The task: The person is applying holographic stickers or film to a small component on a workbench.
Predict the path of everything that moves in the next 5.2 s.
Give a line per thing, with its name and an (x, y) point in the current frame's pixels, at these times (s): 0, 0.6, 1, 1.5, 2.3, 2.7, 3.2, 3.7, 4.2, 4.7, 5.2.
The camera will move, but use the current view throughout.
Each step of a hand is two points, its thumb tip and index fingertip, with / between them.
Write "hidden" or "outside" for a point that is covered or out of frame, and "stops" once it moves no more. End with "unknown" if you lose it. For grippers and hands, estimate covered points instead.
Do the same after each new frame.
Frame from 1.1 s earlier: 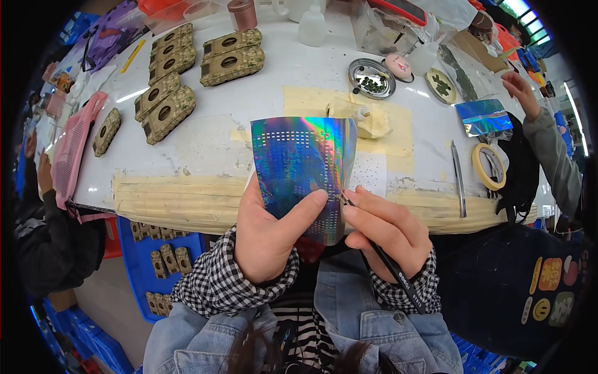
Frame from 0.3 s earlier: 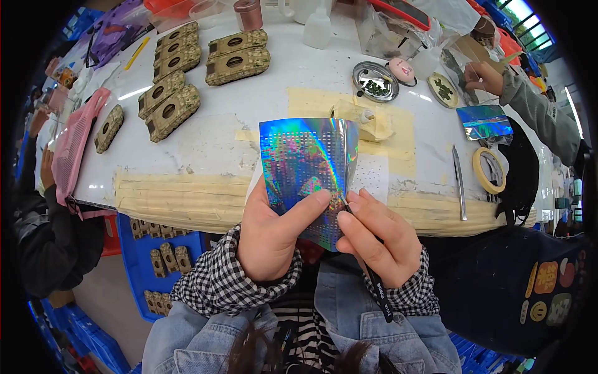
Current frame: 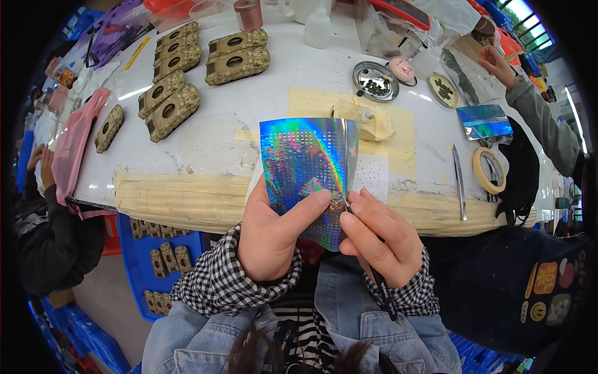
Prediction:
holographic sticker sheet: (309, 173) (286, 159) (286, 158) (285, 160) (314, 175) (311, 173) (308, 174) (308, 173) (308, 173) (311, 175) (272, 157)
black tweezers: (373, 265) (383, 263) (381, 262) (400, 261) (385, 259) (382, 262) (383, 261) (375, 266) (378, 266) (393, 262) (381, 267)
left hand: (324, 195)/(315, 164) (284, 175)/(288, 151) (284, 175)/(288, 152) (282, 177)/(284, 155) (326, 199)/(319, 167) (329, 202)/(319, 167) (329, 202)/(320, 169) (329, 203)/(321, 171) (331, 202)/(321, 169) (331, 202)/(322, 171) (284, 179)/(284, 148)
right hand: (336, 244)/(342, 216) (357, 241)/(364, 221) (358, 238)/(361, 220) (373, 240)/(376, 220) (344, 247)/(349, 214) (342, 247)/(346, 216) (341, 247)/(347, 215) (337, 243)/(343, 214) (339, 244)/(344, 217) (357, 257)/(355, 216) (352, 250)/(357, 225)

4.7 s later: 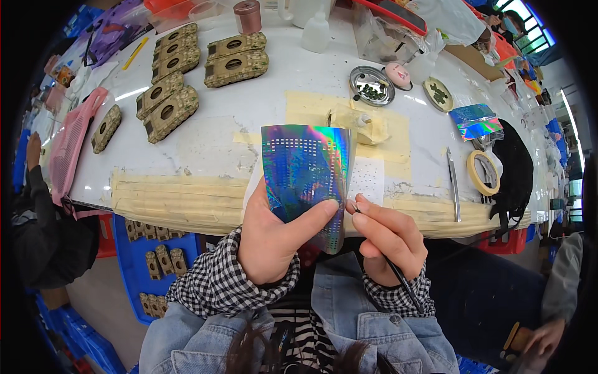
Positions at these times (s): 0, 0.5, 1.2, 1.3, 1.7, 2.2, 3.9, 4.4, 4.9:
holographic sticker sheet: (308, 178) (271, 159) (272, 159) (271, 162) (301, 174) stops
black tweezers: (390, 262) (378, 268) (384, 268) (391, 264) (393, 266) (378, 261) (374, 258) stops
left hand: (329, 204)/(320, 173) (282, 181)/(282, 150) (277, 180)/(277, 153) (278, 182)/(277, 152) (311, 194)/(301, 162) (324, 205)/(312, 167) (319, 195)/(309, 167) unknown
right hand: (355, 257)/(353, 218) (348, 251)/(354, 227) (361, 244)/(358, 224) (365, 243)/(365, 222) (347, 251)/(355, 222) (337, 238)/(340, 213) (333, 239)/(335, 212) stops

